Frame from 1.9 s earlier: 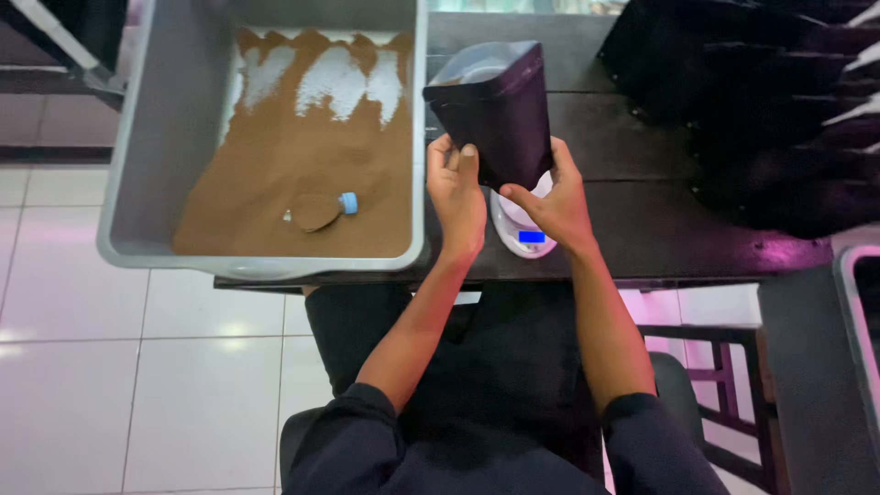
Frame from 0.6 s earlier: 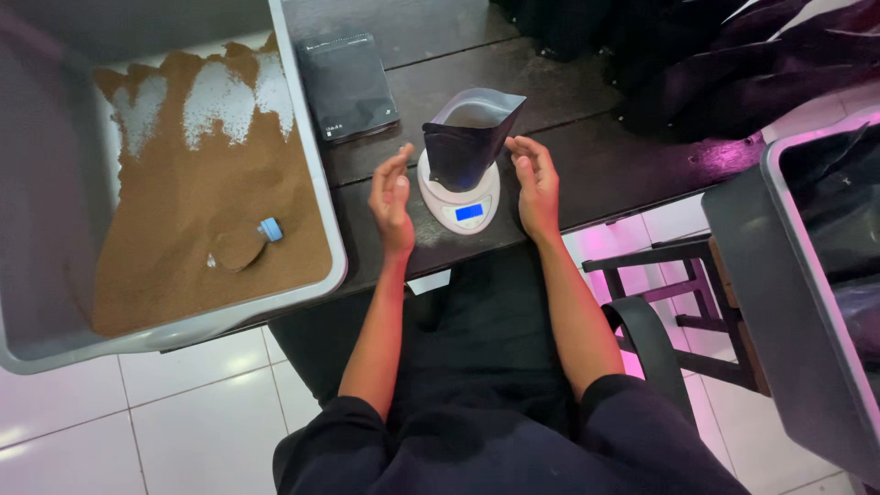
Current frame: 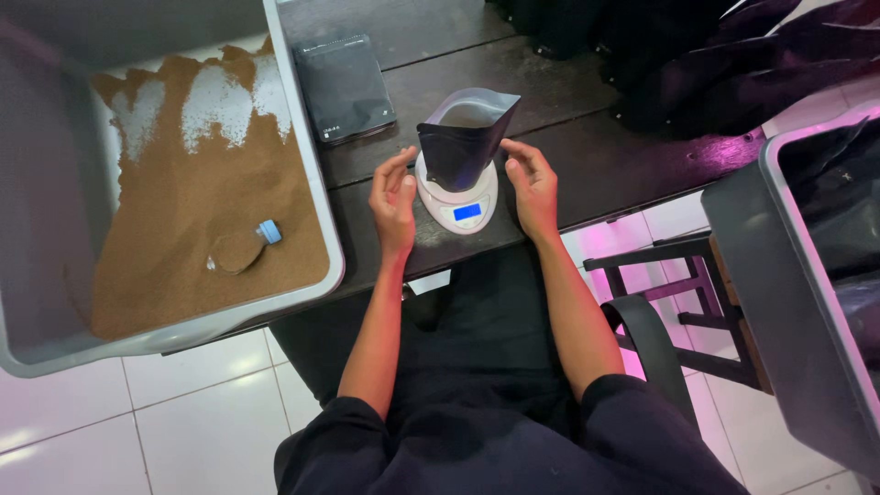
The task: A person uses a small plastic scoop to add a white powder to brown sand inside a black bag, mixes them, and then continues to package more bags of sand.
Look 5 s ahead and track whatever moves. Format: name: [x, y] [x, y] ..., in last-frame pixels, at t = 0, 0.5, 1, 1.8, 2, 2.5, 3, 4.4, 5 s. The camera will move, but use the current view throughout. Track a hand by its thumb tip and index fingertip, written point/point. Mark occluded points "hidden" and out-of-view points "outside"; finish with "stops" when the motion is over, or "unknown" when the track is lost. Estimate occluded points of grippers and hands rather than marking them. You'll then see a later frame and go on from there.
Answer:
filled black stand-up pouch: [462, 142] [465, 140] [434, 111] [305, 143] [295, 147] [299, 142] [358, 104] [471, 140] [471, 140]
left hand: [412, 176]/[408, 154] [427, 169]/[415, 150] [411, 147]/[410, 146] [328, 169]/[289, 156] [325, 172]/[293, 160] [330, 168]/[287, 158] [338, 161]/[316, 142] [379, 176]/[381, 151] [411, 172]/[398, 148]
right hand: [508, 159]/[507, 141] [500, 156]/[502, 137] [467, 172]/[494, 118] [362, 176]/[311, 107] [351, 180]/[281, 113] [354, 176]/[289, 104] [391, 182]/[398, 110] [535, 154]/[524, 136] [513, 156]/[512, 139]

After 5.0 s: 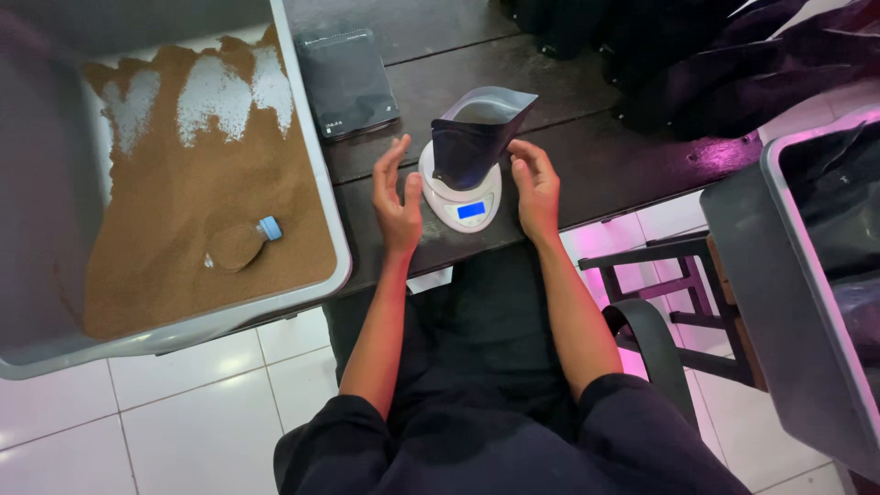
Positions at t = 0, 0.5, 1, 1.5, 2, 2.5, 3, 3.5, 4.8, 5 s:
filled black stand-up pouch: [474, 139] [490, 137] [567, 157] [574, 165] [562, 174] [574, 174] [578, 177] [575, 178] stops
left hand: [417, 172]/[403, 148] [448, 148]/[448, 147] [533, 156]/[529, 152] [566, 194]/[564, 141] [562, 173]/[559, 155] [578, 171]/[577, 157] [588, 175]/[588, 164] [590, 171]/[587, 164] [578, 155]/[590, 140] [563, 184]/[575, 146]
right hand: [516, 157]/[516, 140] [508, 152]/[511, 143] [587, 179]/[588, 178] [557, 196]/[596, 147] [574, 175]/[585, 163] [582, 170]/[589, 160] [588, 168]/[596, 164] [589, 168]/[595, 169] [619, 167]/[613, 177] [618, 168]/[608, 165]

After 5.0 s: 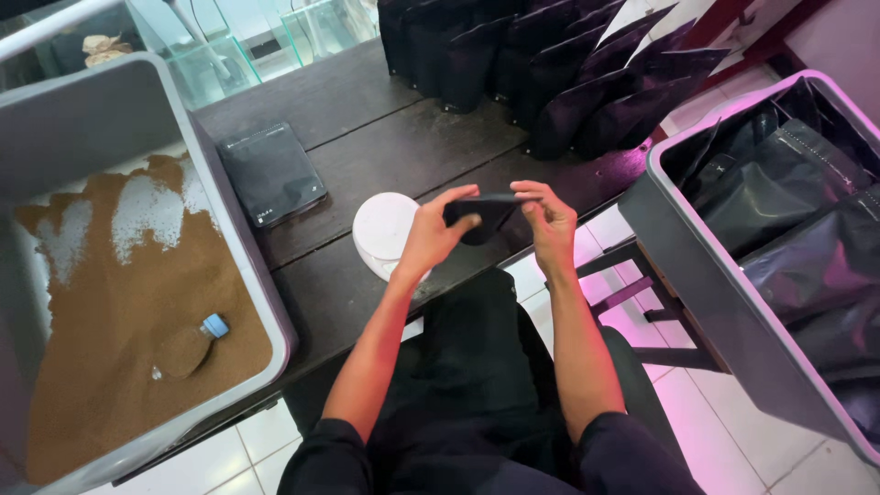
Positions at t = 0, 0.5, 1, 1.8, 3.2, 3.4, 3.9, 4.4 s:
filled black stand-up pouch: [487, 214] [476, 148] [480, 85] [488, 84] stops
black stand-up pouch: [272, 173] [272, 173] [272, 173] [272, 173] [272, 181] [322, 191] [331, 180] [336, 191]
left hand: [480, 220]/[479, 185] [471, 167]/[456, 154] [476, 111]/[456, 90] [457, 121]/[439, 100] [304, 240]/[291, 229] [292, 209]/[266, 219] [336, 200]/[332, 189] [362, 203]/[369, 200]
right hand: [520, 197]/[514, 196] [472, 188]/[492, 153] [467, 146]/[477, 141] [461, 149]/[462, 136] [293, 153]/[290, 156] [358, 135]/[346, 151] [342, 223]/[335, 173] [376, 229]/[364, 193]

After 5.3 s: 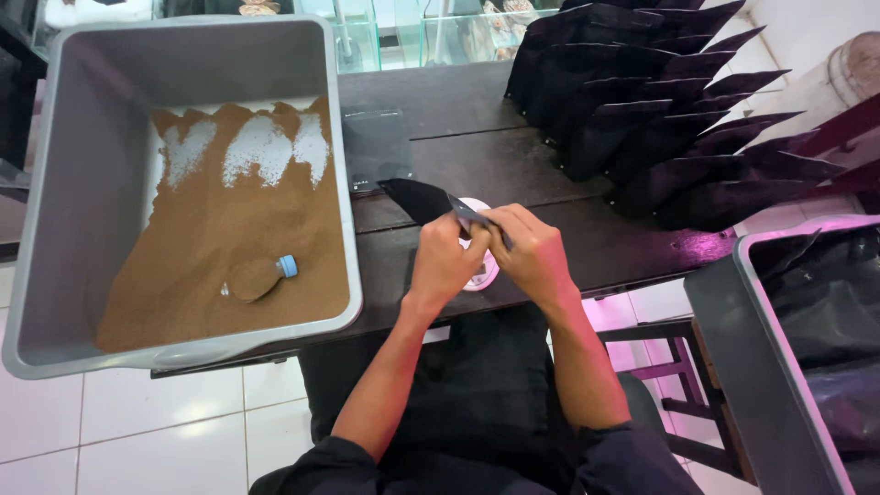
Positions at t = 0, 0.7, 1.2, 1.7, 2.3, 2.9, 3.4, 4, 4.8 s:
black stand-up pouch: [440, 209] [448, 214] [466, 180] [493, 185] [493, 192] [500, 197] [524, 200] [503, 193] [110, 225]
left hand: [476, 227]/[468, 237] [485, 230]/[472, 252] [510, 232]/[496, 235] [438, 165]/[421, 141] [443, 165]/[419, 139] [446, 168]/[440, 162] [451, 200]/[448, 202] [474, 215]/[444, 160] [151, 238]/[42, 191]
right hand: [491, 222]/[480, 217] [511, 209]/[500, 220] [503, 248]/[498, 209] [530, 249]/[531, 205] [529, 266]/[531, 219] [517, 252]/[524, 223] [587, 231]/[571, 239] [533, 217]/[545, 205] [244, 184]/[210, 157]

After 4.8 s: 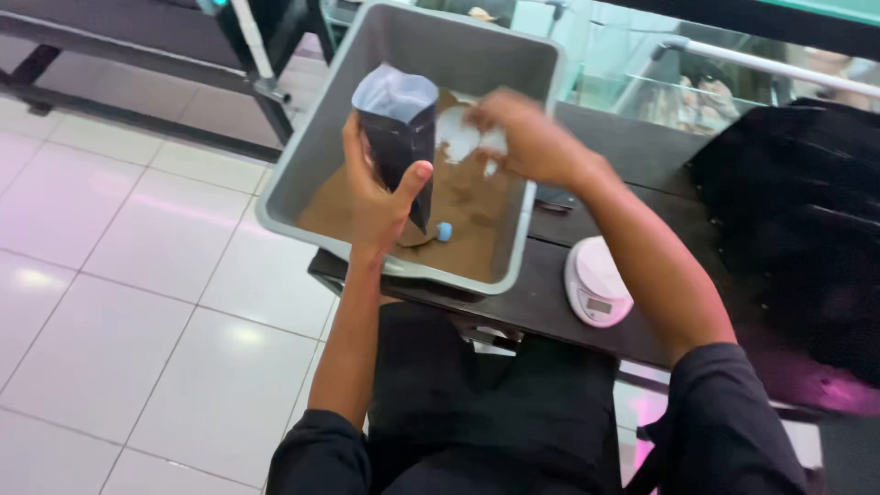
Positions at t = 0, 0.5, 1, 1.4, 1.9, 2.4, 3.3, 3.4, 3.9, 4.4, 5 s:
black stand-up pouch: [400, 142] [350, 151] [336, 152] [358, 152] [401, 171] [396, 167] [398, 165] stops
clear plastic scoop with blue cap: [422, 232] [425, 235] [424, 169] [430, 211] [454, 111] [460, 114] [475, 121] [467, 115] [444, 109] [464, 246] [477, 132]
left hand: [425, 162]/[367, 102] [388, 160]/[306, 101] [376, 151]/[286, 110] [392, 168]/[324, 113] [427, 205]/[386, 134] [422, 190]/[376, 127] [421, 189]/[377, 126] [424, 192]/[381, 129] stops
right hand: [477, 151]/[466, 121] [434, 249]/[434, 237] [440, 177]/[431, 165] [433, 230]/[426, 221] [476, 130]/[460, 101] [489, 116]/[478, 106] [498, 129]/[487, 104] [491, 121]/[481, 96] [475, 118]/[451, 93] [482, 270]/[474, 252] [506, 133]/[490, 115]

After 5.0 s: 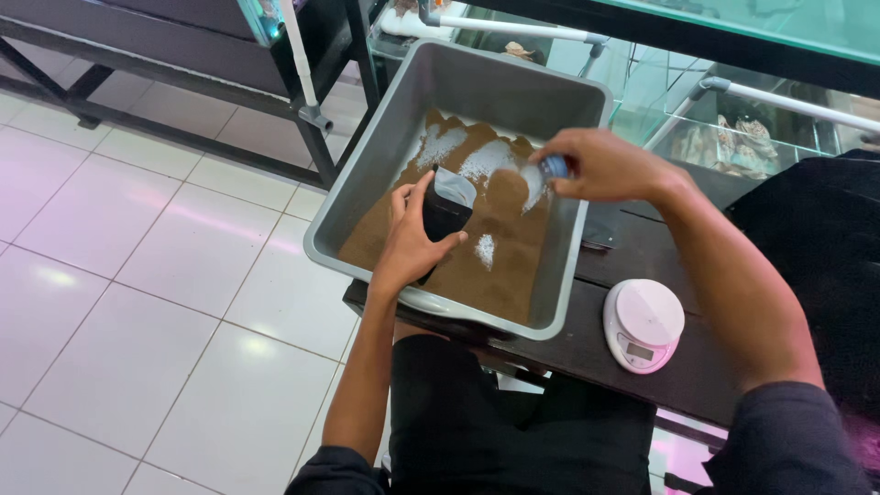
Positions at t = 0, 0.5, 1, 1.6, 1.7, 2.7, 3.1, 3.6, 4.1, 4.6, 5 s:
clear plastic scoop with blue cap: [524, 180] [478, 162] [472, 277] [522, 158] [514, 155] [469, 269] [511, 176] [465, 170] [478, 241] [505, 207] [478, 167]
right hand: [553, 183]/[536, 163] [515, 174]/[495, 151] [475, 302]/[483, 283] [547, 167]/[534, 138] [538, 167]/[525, 138] [479, 294]/[484, 276] [532, 183]/[519, 159] [504, 181]/[478, 154] [496, 252]/[496, 247] [516, 219]/[498, 197] [509, 173]/[487, 146]

